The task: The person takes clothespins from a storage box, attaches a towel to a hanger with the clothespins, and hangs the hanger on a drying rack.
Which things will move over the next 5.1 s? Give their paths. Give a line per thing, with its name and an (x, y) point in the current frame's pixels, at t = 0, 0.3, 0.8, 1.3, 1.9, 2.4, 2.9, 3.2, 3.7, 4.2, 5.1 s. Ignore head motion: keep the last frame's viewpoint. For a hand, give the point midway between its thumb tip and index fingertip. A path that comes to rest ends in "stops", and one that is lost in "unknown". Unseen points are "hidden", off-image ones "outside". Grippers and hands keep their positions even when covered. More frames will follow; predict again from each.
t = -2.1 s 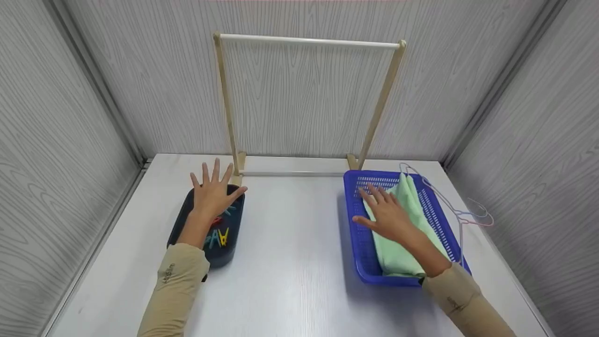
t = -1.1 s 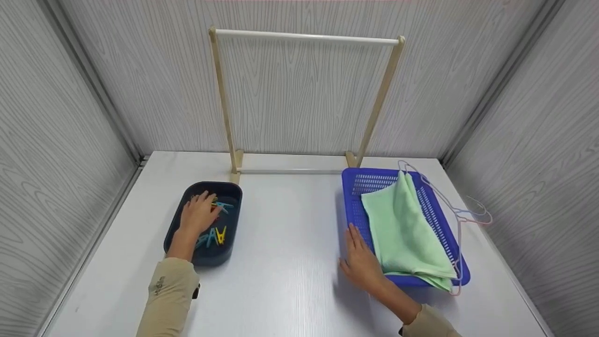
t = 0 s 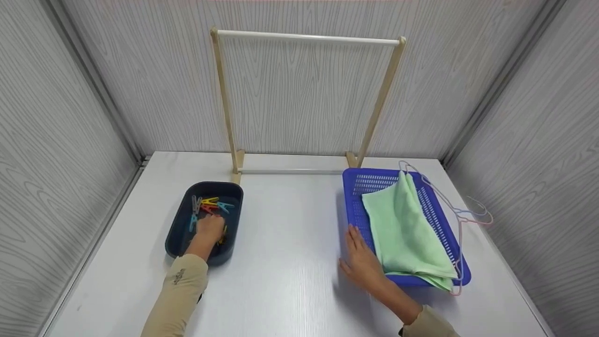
blue wire hanger: (455, 210) (455, 210) (455, 210) (455, 210) (455, 210) (455, 210) (455, 210) (456, 208) (455, 178) (458, 178) (454, 172)
yellow clothespin: (222, 236) (224, 232) (221, 221) (217, 223) (212, 213) (214, 212) (214, 211) (215, 210) stops
left hand: (218, 226) (219, 222) (217, 218) (215, 213) (212, 206) (213, 203) (213, 204) (214, 204) (215, 204) stops
right hand: (340, 240) (341, 240) (343, 239) (346, 237) (355, 228) (428, 214) (458, 245) (460, 241) (464, 223) (473, 236) (482, 230)

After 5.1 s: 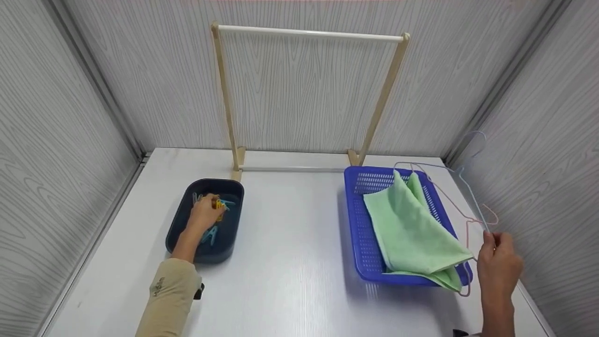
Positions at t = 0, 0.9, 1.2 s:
blue wire hanger: (458, 171) (437, 132) (433, 114)
light green towel: (412, 227) (411, 199) (405, 185)
yellow clothespin: (218, 205) (235, 186) (244, 176)
left hand: (217, 197) (230, 172) (240, 165)
right hand: (485, 230) (484, 191) (481, 175)

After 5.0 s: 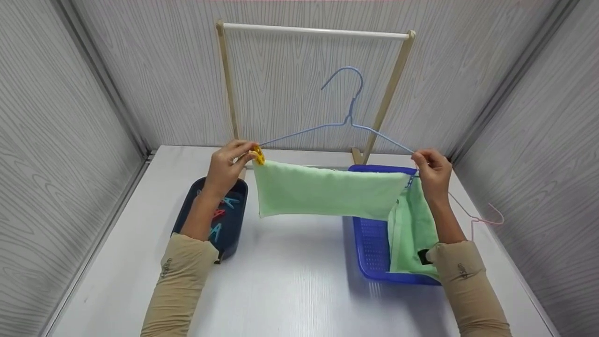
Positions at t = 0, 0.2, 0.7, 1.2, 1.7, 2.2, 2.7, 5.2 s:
right hand: (410, 151) (410, 151) (411, 152) (410, 153) (407, 155) (404, 158) (397, 160) (404, 157)

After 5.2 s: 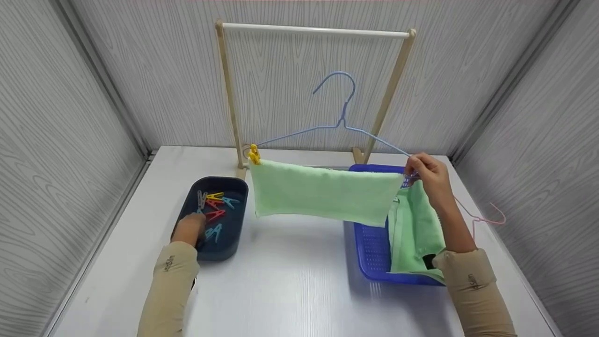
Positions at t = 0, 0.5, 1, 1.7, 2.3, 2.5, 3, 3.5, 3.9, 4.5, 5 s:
light blue clothespin: hidden hidden hidden (213, 187) (229, 171) (238, 166) (259, 163) (279, 161) (292, 161) (307, 161) (317, 163)

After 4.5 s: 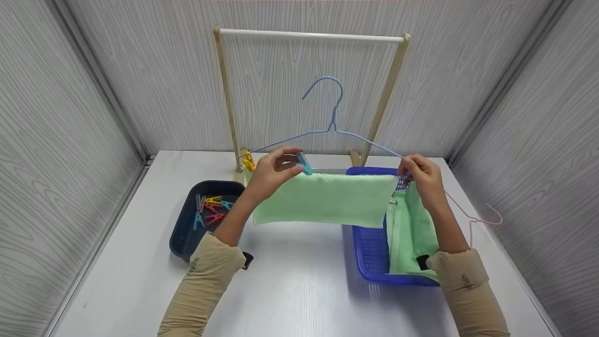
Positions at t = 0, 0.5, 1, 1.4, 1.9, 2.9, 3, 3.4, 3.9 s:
light blue clothespin: (305, 164) (315, 165) (324, 166) (333, 166) (339, 166) (355, 163) (355, 164) (361, 164) (366, 166)
left hand: (297, 155) (307, 155) (317, 157) (325, 156) (334, 156) (350, 153) (351, 153) (357, 154) (364, 156)

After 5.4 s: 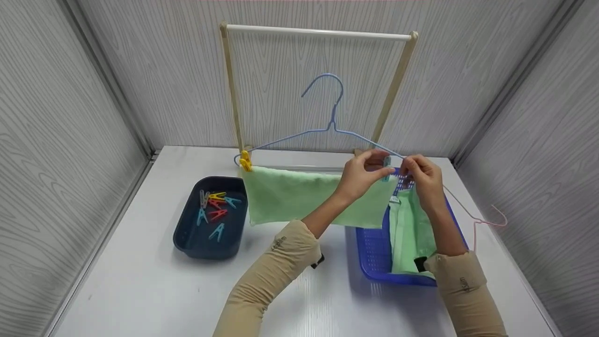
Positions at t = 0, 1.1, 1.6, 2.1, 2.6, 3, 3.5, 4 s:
blue wire hanger: (332, 130) (329, 132) (328, 132) (328, 133) (328, 132) (337, 130) (348, 130) (353, 129)
light green towel: (315, 198) (314, 200) (314, 201) (314, 199) (315, 198) (318, 197) (328, 200) (335, 200)
yellow clothespin: (245, 161) (243, 164) (243, 165) (244, 164) (245, 163) (249, 158) (258, 157) (263, 156)
light blue clothespin: (387, 167) (386, 172) (388, 175) (388, 177) (388, 175) (396, 175) (404, 177) (410, 179)
left hand: (387, 158) (387, 156) (390, 159) (390, 162) (389, 161) (374, 161) (318, 151) (239, 129)
right hand: (400, 158) (399, 159) (398, 159) (398, 160) (399, 160) (405, 161) (414, 163) (420, 164)

